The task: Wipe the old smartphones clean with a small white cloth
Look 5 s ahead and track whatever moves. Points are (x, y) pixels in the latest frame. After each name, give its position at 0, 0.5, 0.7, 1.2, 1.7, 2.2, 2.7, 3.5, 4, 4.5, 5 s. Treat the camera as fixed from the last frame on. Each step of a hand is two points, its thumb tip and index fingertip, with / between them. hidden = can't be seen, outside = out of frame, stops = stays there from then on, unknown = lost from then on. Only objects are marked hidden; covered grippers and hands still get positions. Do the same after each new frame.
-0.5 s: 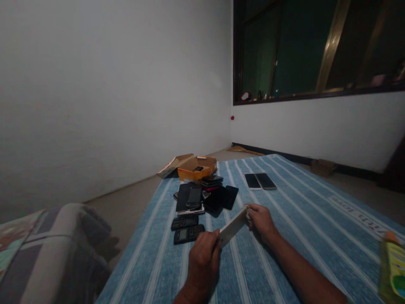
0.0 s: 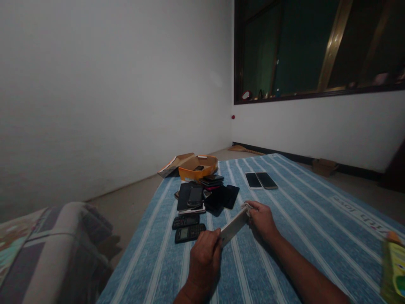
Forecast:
silver-white smartphone: (233, 226) (232, 228) (231, 228) (229, 231) (233, 227) (233, 226) (233, 227) (241, 217) (232, 228) stops
small white cloth: (248, 211) (243, 209) (242, 211) (236, 208) (246, 207) (248, 215) (246, 208) (227, 213) (243, 209) (248, 214) (248, 215)
right hand: (248, 211)/(241, 206) (247, 213)/(237, 207) (247, 215)/(236, 212) (240, 221)/(229, 219) (249, 210)/(240, 204) (250, 216)/(245, 217) (248, 212)/(241, 206) (227, 233)/(218, 233) (248, 214)/(239, 212) (248, 213)/(242, 210) (248, 212)/(242, 208)

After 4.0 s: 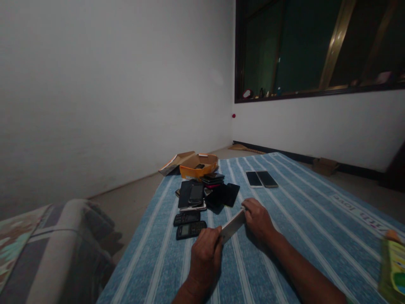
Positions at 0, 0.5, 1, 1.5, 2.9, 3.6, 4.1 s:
silver-white smartphone: (233, 225) (234, 223) (234, 223) (229, 228) (238, 217) stops
small white cloth: (244, 207) (248, 212) (248, 213) (233, 208) (216, 227) hidden hidden
left hand: (219, 237)/(224, 231) (219, 236)/(224, 231) (219, 236)/(224, 231) (220, 236)/(224, 232) (213, 237)/(214, 224) (217, 241)/(221, 229) (220, 238)/(224, 237)
right hand: (248, 211)/(239, 210) (249, 211)/(242, 208) (248, 210)/(242, 206) (238, 222)/(226, 218) (221, 240)/(211, 240) stops

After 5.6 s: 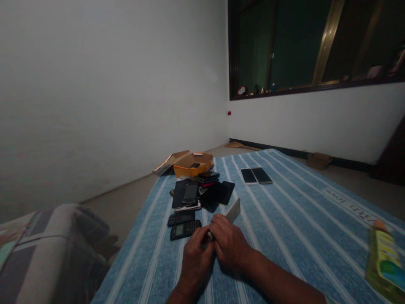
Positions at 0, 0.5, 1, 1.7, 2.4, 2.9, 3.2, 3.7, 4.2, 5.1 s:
silver-white smartphone: (232, 213) (233, 211) (233, 211) (233, 212) (219, 230) (231, 210) (216, 235) (215, 235) (230, 212) (231, 211)
small white cloth: hidden (212, 233) (210, 230) (209, 233) (222, 208) (221, 208) (220, 208) (219, 208) hidden hidden
left hand: (212, 239)/(215, 230) (212, 239)/(212, 225) (212, 238)/(211, 223) (211, 239)/(210, 220) (213, 239)/(212, 222) (211, 242)/(212, 221) (211, 243)/(211, 224) (209, 246)/(210, 227) stops
right hand: (216, 240)/(207, 239) (216, 238)/(207, 235) (217, 234)/(210, 235) (215, 239)/(206, 241) (228, 223)/(219, 221) (216, 234)/(209, 235) (225, 230)/(214, 229) (224, 233)/(212, 228) (217, 237)/(207, 230) (221, 238)/(209, 229)

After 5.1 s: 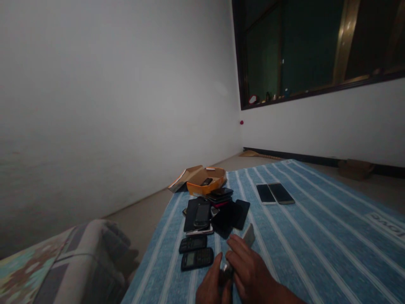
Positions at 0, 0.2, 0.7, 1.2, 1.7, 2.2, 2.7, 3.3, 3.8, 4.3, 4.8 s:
silver-white smartphone: (248, 237) (233, 261) (236, 260) (248, 236) (238, 260) (248, 236) (237, 259) (236, 260) (242, 253) (242, 251) (250, 233)
small white cloth: hidden hidden hidden hidden hidden hidden (237, 234) (236, 232) (249, 221) (256, 223) (225, 251)
left hand: (224, 279)/(221, 256) (225, 279)/(222, 255) (228, 282)/(231, 260) (227, 282)/(232, 259) (227, 284)/(231, 261) (227, 283)/(232, 260) (228, 283)/(232, 261) (227, 283)/(231, 260) (228, 283)/(232, 262) (228, 285)/(232, 261) (228, 285)/(234, 265)
right hand: (238, 271)/(224, 259) (246, 255)/(232, 245) (248, 252)/(234, 240) (240, 264)/(226, 254) (250, 244)/(237, 235) (238, 263)/(226, 255) (249, 246)/(237, 241) (246, 250)/(234, 244) (256, 231)/(244, 228) (258, 220)/(251, 218) (234, 257)/(221, 254)

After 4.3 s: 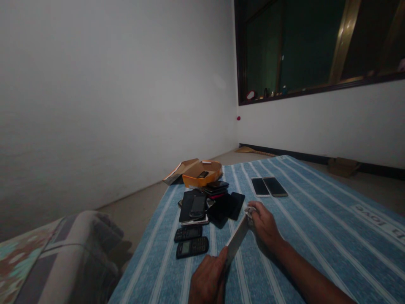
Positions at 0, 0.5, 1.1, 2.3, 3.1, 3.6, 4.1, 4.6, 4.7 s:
silver-white smartphone: (236, 240) (244, 223) (229, 250) (243, 222) (243, 224) (243, 224) (244, 223) (229, 252) (230, 250)
small white cloth: (250, 214) (220, 240) (227, 227) (223, 237) (222, 252) (223, 253) (225, 252) (230, 239) (233, 234)
left hand: (221, 271)/(226, 249) (221, 271)/(228, 252) (222, 270)/(227, 249) (221, 269)/(227, 249) (225, 267)/(222, 244) (224, 267)/(221, 241) (224, 268)/(224, 246) (222, 269)/(225, 250) (222, 269)/(226, 250)
right hand: (252, 211)/(246, 209) (228, 245)/(216, 242) (232, 235)/(226, 235) (229, 243)/(226, 252) (232, 254)/(227, 258) (232, 256)/(227, 258) (234, 253)/(227, 256) (240, 241)/(231, 243) (241, 237)/(232, 239)

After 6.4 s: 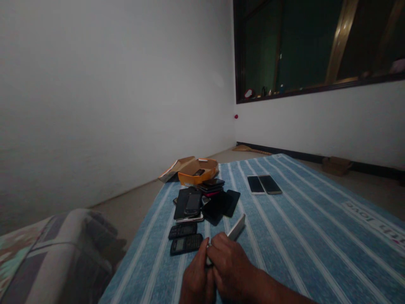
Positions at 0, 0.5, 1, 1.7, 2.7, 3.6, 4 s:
silver-white smartphone: (235, 231) (237, 228) (221, 248) (224, 244) (221, 247) (221, 247) (220, 250)
small white cloth: (209, 246) (211, 253) (226, 234) (237, 222) (226, 234) (227, 233) (216, 242)
left hand: (208, 265)/(205, 240) (210, 262)/(209, 239) (213, 260)/(211, 240) (211, 258)/(210, 241) (210, 260)/(216, 243) stops
right hand: (215, 270)/(206, 263) (220, 262)/(213, 261) (233, 237)/(227, 238) (243, 225)/(234, 225) (233, 239)/(226, 238) (234, 240)/(227, 239) (224, 247)/(213, 246)

